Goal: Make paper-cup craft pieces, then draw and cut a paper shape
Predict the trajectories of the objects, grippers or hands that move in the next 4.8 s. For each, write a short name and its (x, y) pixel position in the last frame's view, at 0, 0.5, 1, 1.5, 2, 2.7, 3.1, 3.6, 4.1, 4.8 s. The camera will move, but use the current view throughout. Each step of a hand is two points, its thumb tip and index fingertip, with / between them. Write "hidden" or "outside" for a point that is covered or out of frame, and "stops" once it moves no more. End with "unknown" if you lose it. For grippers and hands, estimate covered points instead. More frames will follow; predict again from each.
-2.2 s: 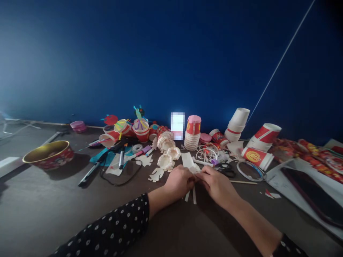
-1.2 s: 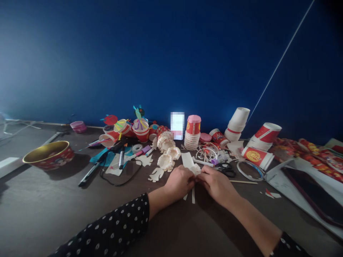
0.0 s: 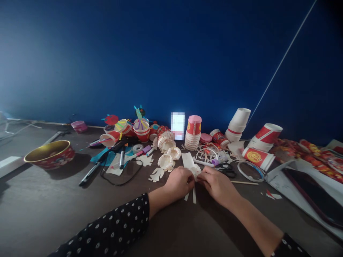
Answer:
thin wooden stick: (232, 181) (232, 181) (232, 181) (232, 181) (232, 181) (224, 190) (223, 191) (222, 192) stops
left hand: (192, 182)/(192, 183) (191, 182)/(192, 183) (190, 183)/(192, 184) (191, 182)/(192, 184) (192, 181)/(192, 184) (192, 183)/(193, 184) (188, 188)/(192, 181) (197, 203)/(193, 194) (199, 210)/(196, 197) (200, 204)/(197, 196)
right hand: (201, 179)/(198, 182) (199, 180)/(197, 184) (200, 179)/(199, 185) (198, 179)/(199, 186) (209, 174)/(203, 174) (214, 188)/(214, 192) (212, 191)/(212, 193) (210, 192)/(211, 194) (209, 194)/(208, 195) (204, 201)/(199, 198)

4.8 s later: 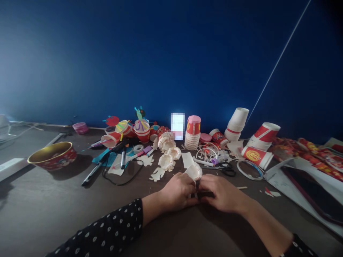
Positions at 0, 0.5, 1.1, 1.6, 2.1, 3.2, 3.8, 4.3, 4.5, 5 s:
thin wooden stick: (220, 190) (219, 190) (218, 190) (218, 190) (220, 191) (224, 197) stops
left hand: (200, 202)/(197, 194) (198, 200)/(196, 196) (192, 195)/(195, 195) (191, 195)/(195, 196) (197, 199)/(195, 196) (192, 197)/(196, 197) stops

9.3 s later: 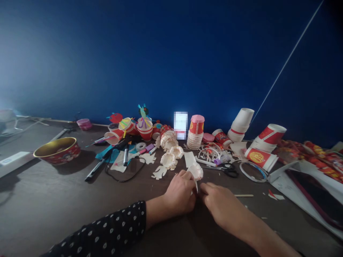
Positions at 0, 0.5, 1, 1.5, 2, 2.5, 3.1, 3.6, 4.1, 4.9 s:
thin wooden stick: (223, 195) (223, 193) (222, 191) (221, 191) (222, 191) (221, 189) (221, 189) stops
left hand: (192, 194)/(194, 195) (187, 188)/(194, 188) (193, 191)/(195, 193) (195, 190)/(194, 195) (194, 190)/(193, 195) (187, 193)/(194, 187) (189, 192)/(192, 191) (191, 189)/(192, 190) (191, 192)/(192, 191) (193, 188)/(192, 188)
right hand: (206, 196)/(202, 203) (203, 193)/(198, 195) (205, 195)/(198, 195) (214, 198)/(198, 189) (217, 201)/(202, 192) (218, 201)/(203, 192) (217, 201)/(203, 194) (217, 199)/(204, 196) (212, 198)/(201, 194) (209, 193)/(200, 189)

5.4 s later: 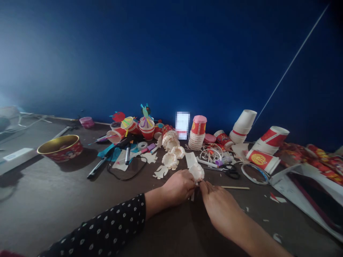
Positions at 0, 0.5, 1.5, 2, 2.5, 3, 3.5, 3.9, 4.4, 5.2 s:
left hand: (195, 188)/(191, 193) (196, 188)/(191, 193) (192, 184)/(194, 186) (190, 182)/(194, 184) (194, 183)/(197, 185) (198, 183)/(196, 185) stops
right hand: (210, 193)/(199, 186) (215, 199)/(204, 186) (215, 195)/(206, 192) (214, 192)/(204, 187) (215, 193)/(205, 186) (216, 192)/(205, 183) (216, 194)/(204, 182) (216, 196)/(204, 186) stops

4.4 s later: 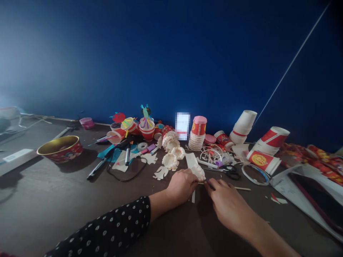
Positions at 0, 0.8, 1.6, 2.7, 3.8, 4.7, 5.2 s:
thin wooden stick: (223, 186) (223, 185) hidden (236, 187) stops

